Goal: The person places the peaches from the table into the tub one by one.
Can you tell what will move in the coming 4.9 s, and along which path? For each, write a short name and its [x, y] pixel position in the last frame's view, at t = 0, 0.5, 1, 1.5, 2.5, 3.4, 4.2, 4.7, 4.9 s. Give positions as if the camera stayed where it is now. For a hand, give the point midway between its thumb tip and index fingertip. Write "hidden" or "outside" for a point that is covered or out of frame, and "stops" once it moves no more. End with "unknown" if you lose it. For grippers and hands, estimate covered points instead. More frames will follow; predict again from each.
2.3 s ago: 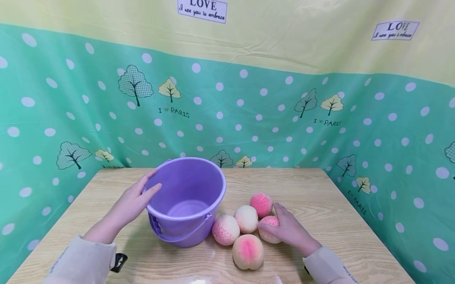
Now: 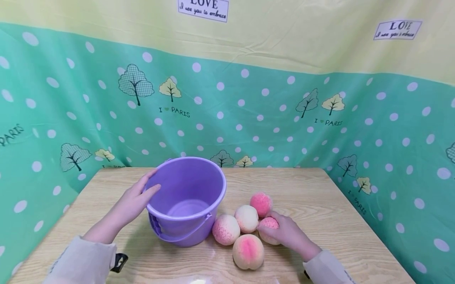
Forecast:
pink speckled peach: [270, 230] [270, 231] [270, 230] [271, 229] [274, 223] [276, 213] [275, 206] [276, 201] [277, 199]
right hand: [257, 224] [257, 225] [258, 224] [259, 221] [263, 215] [266, 206] [266, 201] [267, 195] [268, 192]

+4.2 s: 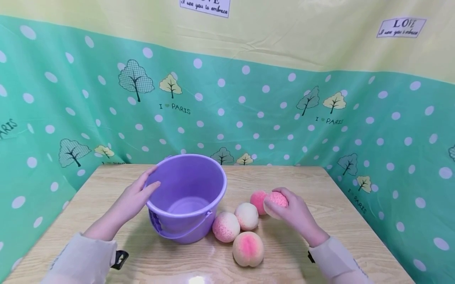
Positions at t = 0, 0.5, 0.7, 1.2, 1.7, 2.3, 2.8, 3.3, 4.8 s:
pink speckled peach: [276, 204] [277, 200] [277, 197] [278, 191] [277, 186] [277, 182] [277, 180] [276, 177] [269, 174]
right hand: [266, 199] [267, 193] [268, 191] [269, 186] [268, 180] [266, 176] [267, 174] [266, 172] [259, 168]

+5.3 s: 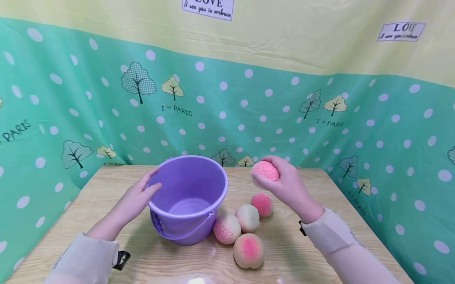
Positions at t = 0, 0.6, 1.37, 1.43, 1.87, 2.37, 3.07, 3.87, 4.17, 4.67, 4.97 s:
pink speckled peach: [265, 174] [261, 174] [254, 174] [253, 174] [250, 174] [245, 174] [235, 173] [226, 171] [223, 170] [216, 171] [212, 172]
right hand: [254, 169] [249, 169] [244, 169] [243, 170] [240, 169] [234, 169] [224, 169] [215, 167] [211, 166] [205, 168] [201, 169]

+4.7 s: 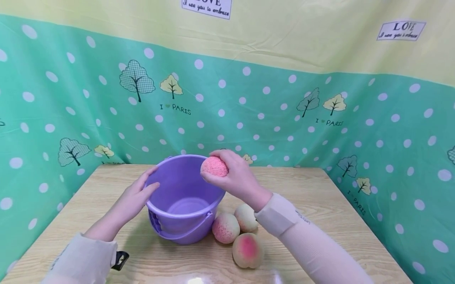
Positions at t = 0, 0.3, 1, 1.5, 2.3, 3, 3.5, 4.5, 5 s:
pink speckled peach: [214, 170] [210, 171] [195, 171] [189, 169] [181, 168] [182, 174] [198, 198] stops
right hand: [203, 166] [198, 167] [184, 169] [178, 168] [171, 167] [171, 175] [172, 176] [179, 175] [193, 175]

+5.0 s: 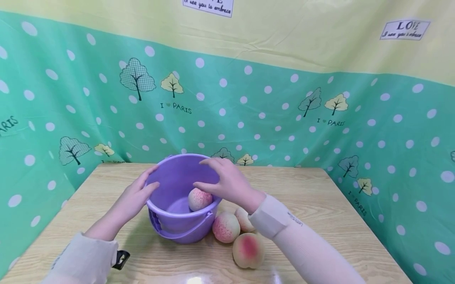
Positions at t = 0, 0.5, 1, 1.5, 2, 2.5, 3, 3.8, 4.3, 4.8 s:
right hand: [194, 175] [205, 176] [216, 176] [223, 177] [227, 179] [232, 179] [233, 180] [238, 181] [242, 182] [247, 183]

